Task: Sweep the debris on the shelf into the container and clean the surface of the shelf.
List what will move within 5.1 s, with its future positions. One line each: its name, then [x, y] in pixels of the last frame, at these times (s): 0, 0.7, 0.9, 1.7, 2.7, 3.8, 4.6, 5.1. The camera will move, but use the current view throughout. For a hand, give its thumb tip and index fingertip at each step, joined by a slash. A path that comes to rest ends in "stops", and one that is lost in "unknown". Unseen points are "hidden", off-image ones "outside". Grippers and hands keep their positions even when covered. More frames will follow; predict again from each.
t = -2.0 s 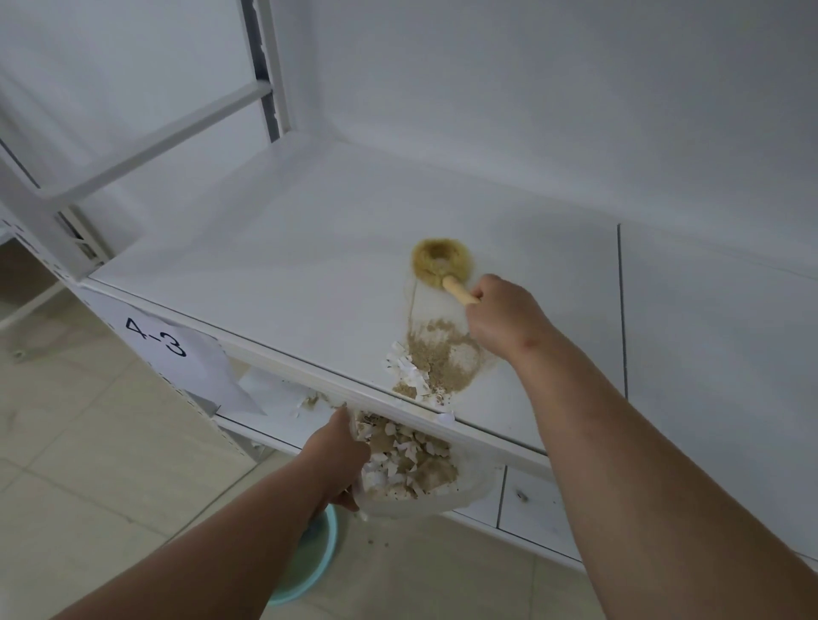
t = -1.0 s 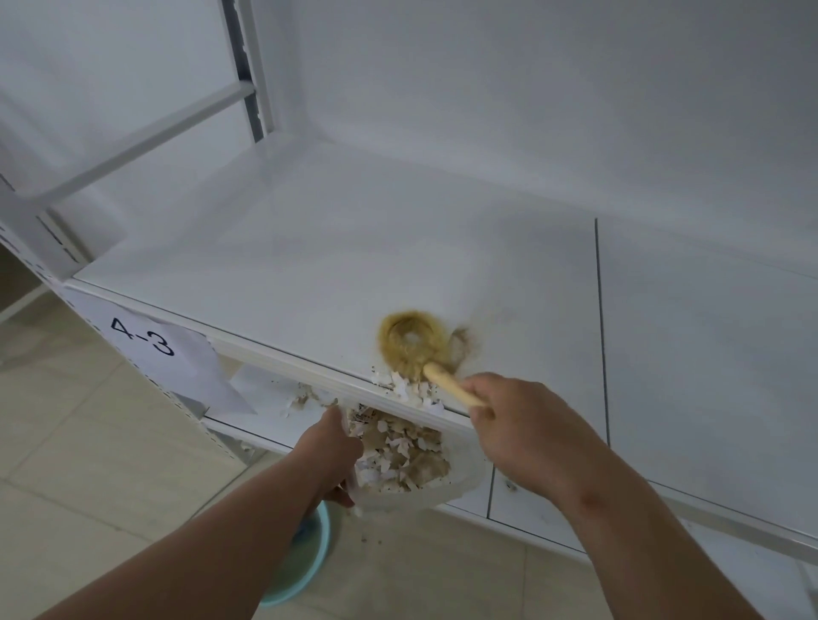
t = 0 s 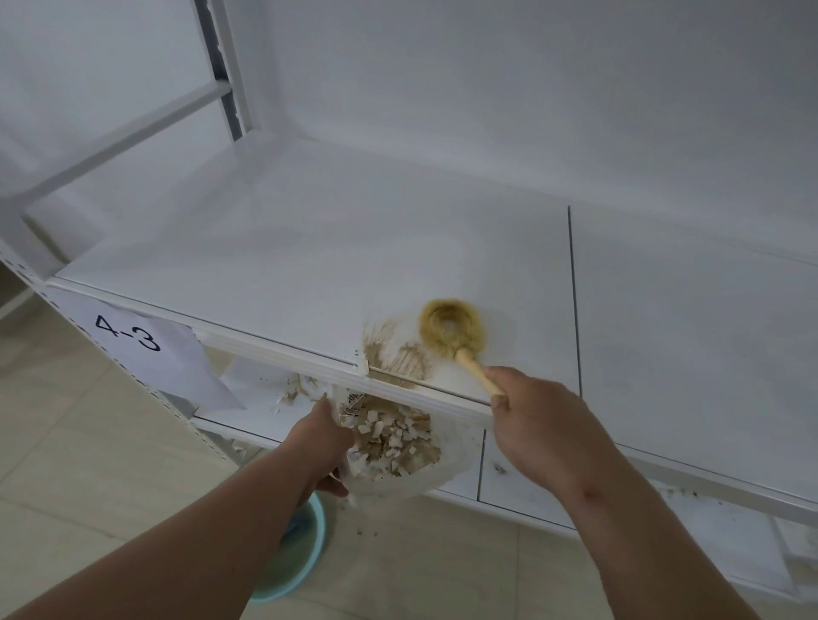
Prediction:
round bristle brush with wooden handle: [459, 346] [397, 400] [416, 339] [383, 385] [396, 399] [510, 394] [331, 384] [358, 396]
clear plastic container: [401, 446] [380, 448] [365, 437] [363, 440] [381, 446] [409, 451] [323, 424] [351, 436]
small pile of paper scraps and brown dust: [396, 358] [373, 364] [361, 353] hidden hidden hidden hidden hidden
left hand: [352, 437]/[346, 413] [328, 440]/[324, 412] [321, 434]/[315, 410] [319, 434]/[315, 419] [335, 439]/[331, 419] [365, 443]/[358, 421] [281, 430]/[275, 414] [315, 437]/[308, 415]
right hand: [496, 383]/[473, 353] [444, 454]/[424, 403] [457, 385]/[441, 355] [426, 435]/[409, 384] [458, 442]/[431, 401] [536, 468]/[529, 403] [378, 434]/[357, 374] [417, 448]/[397, 389]

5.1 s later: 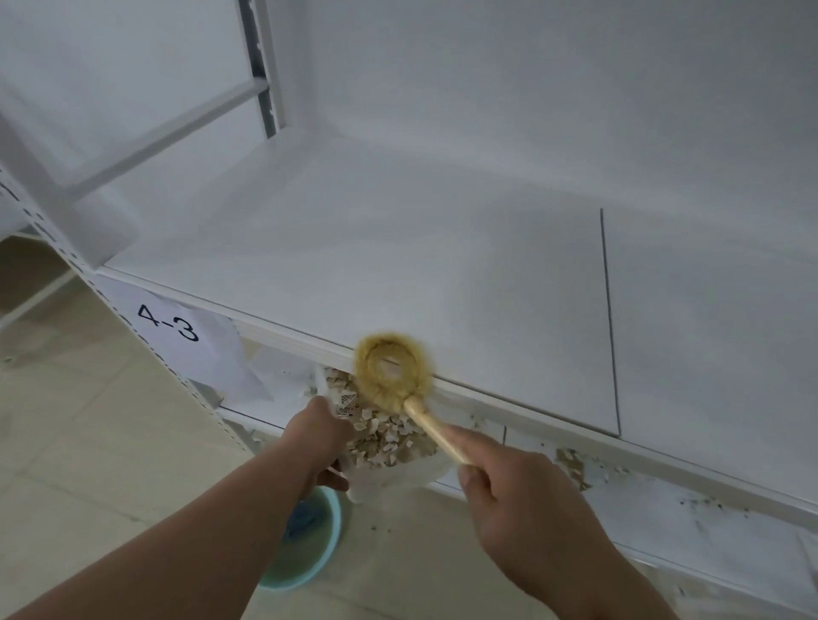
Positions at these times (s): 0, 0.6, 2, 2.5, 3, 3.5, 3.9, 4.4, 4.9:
round bristle brush with wooden handle: [405, 392] [466, 383] [572, 604] [678, 613] [566, 508] [532, 494] [565, 467] [540, 477] [549, 507]
clear plastic container: [386, 432] [413, 440] [481, 559] [561, 605] [466, 471] [448, 430] [453, 416] [450, 410] [448, 412]
left hand: [352, 431]/[343, 409] [378, 438]/[364, 409] [464, 575]/[467, 562] outside/[545, 602] [468, 515]/[456, 499] [467, 469]/[453, 463] [479, 447]/[460, 440] [468, 458]/[446, 439] [500, 474]/[494, 466]
right hand: [464, 446]/[443, 387] [500, 453]/[492, 392] outside outside [590, 555]/[581, 539] [557, 530]/[545, 509] [579, 505]/[573, 487] [559, 503]/[551, 482] [576, 535]/[566, 515]

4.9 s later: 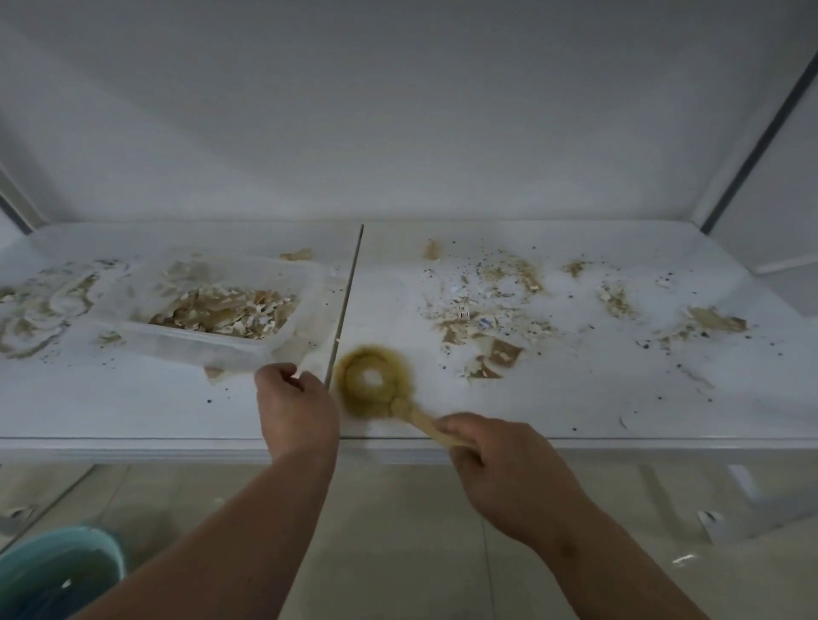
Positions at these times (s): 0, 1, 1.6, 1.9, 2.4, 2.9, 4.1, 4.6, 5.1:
round bristle brush with wooden handle: [390, 399] [481, 350] [399, 317] [426, 299] [429, 288] [426, 279] [460, 341] [522, 368] [599, 364]
loose brown and white flakes and crumbs: [486, 320] [521, 315] [501, 308] [505, 299] [504, 300] [504, 300] [519, 308] [535, 311] [576, 305]
left hand: [297, 376]/[291, 368] [353, 373]/[357, 355] [345, 346]/[354, 354] [346, 348]/[355, 356] [349, 346]/[356, 357] [347, 343]/[356, 353] [353, 342]/[362, 355] [359, 338]/[367, 350] [427, 343]/[434, 353]
right hand: [453, 435]/[431, 407] [521, 387]/[504, 368] [434, 351]/[423, 334] [451, 327]/[441, 315] [448, 315]/[443, 298] [448, 303]/[442, 293] [495, 387]/[483, 360] [570, 430]/[542, 390] [642, 424]/[612, 386]

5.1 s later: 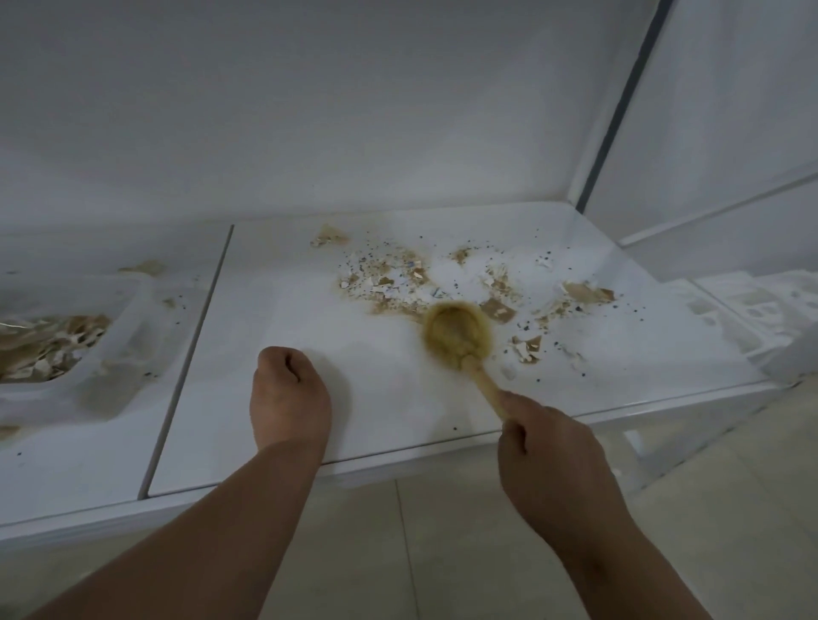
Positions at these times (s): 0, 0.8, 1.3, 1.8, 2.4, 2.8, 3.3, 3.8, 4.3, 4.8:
round bristle brush with wooden handle: [467, 355] [321, 321] [316, 296] [311, 274] [295, 261] [314, 224] [362, 237] [361, 246] [393, 280] [416, 298]
loose brown and white flakes and crumbs: [441, 294] [447, 281] [461, 280] [457, 270] [449, 271] [442, 268] [462, 270] [462, 275] [457, 273] [462, 278]
left hand: [286, 356]/[298, 365] [283, 352]/[295, 365] [307, 325]/[317, 334] [308, 308]/[317, 317] [335, 320]/[331, 306] [342, 316]/[333, 300] [343, 315]/[337, 299] [338, 315]/[333, 300] [314, 323]/[323, 298] [312, 297]/[310, 307]
right hand: [509, 415]/[482, 377] [357, 360]/[333, 316] [350, 328]/[336, 298] [340, 300]/[331, 278] [327, 280]/[321, 268] [333, 247]/[334, 239] [381, 258]/[377, 258] [378, 269]/[371, 264] [411, 303]/[406, 304] [445, 327]/[432, 316]

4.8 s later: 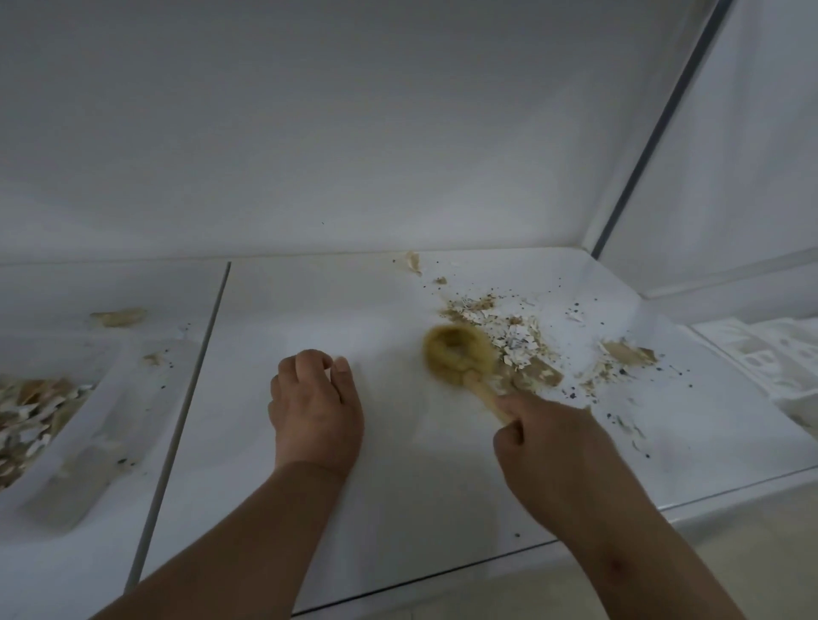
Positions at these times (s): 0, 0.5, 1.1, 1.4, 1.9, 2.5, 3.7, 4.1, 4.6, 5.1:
round bristle brush with wooden handle: [468, 371] [472, 365] [805, 425] [667, 385] [695, 439] [677, 460] [730, 359] [632, 321] [596, 318] [567, 319]
loose brown and white flakes and crumbs: [511, 343] [518, 350] [530, 350] [532, 355] [553, 370] [555, 373] [509, 359] [509, 359] [508, 362] [500, 364]
left hand: [338, 363]/[330, 371] [341, 364]/[333, 371] [488, 397]/[481, 393] [477, 400]/[473, 396] [485, 404]/[479, 401] [485, 403]/[479, 405] [461, 356]/[458, 367] [454, 337]/[455, 349] [461, 324]/[466, 333] [469, 310]/[469, 319]
right hand: [509, 411]/[485, 392] [514, 423]/[486, 388] outside/[803, 476] [698, 436]/[672, 436] [737, 518]/[695, 481] [727, 559]/[692, 495] [730, 395]/[727, 390] [671, 363]/[647, 354] [646, 349]/[628, 342] [614, 342]/[598, 341]

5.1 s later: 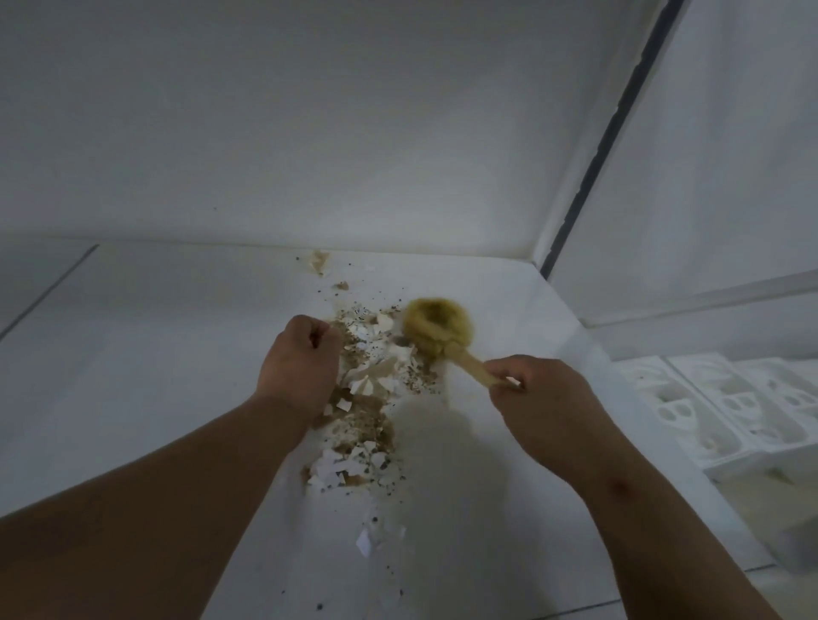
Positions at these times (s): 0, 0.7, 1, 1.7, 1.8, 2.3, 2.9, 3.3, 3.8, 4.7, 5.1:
round bristle brush with wooden handle: [449, 344] [466, 292] [437, 300] [400, 301] [387, 318] [385, 263] [379, 289] [342, 249] [312, 308] [304, 312] [358, 310]
loose brown and white flakes and crumbs: [367, 394] [365, 393] [364, 394] [366, 398] [364, 395] [366, 399] [364, 398] [365, 401] [356, 399] [354, 416] [353, 411]
left hand: [330, 323]/[335, 334] [326, 322]/[333, 334] [325, 321]/[333, 332] [324, 322]/[332, 332] [322, 323]/[332, 331] [325, 325]/[334, 336] [261, 327]/[277, 327] [247, 336]/[226, 321] [249, 335]/[236, 324] [246, 350]/[245, 340] [235, 343]/[254, 348]
right hand: [501, 379]/[482, 375] [523, 318]/[504, 306] [474, 330]/[463, 330] [434, 334]/[430, 331] [436, 339]/[422, 331] [407, 297]/[402, 308] [411, 321]/[402, 327] [375, 264]/[371, 261] [371, 271]/[371, 289] [334, 334]/[333, 338] [413, 337]/[402, 327]

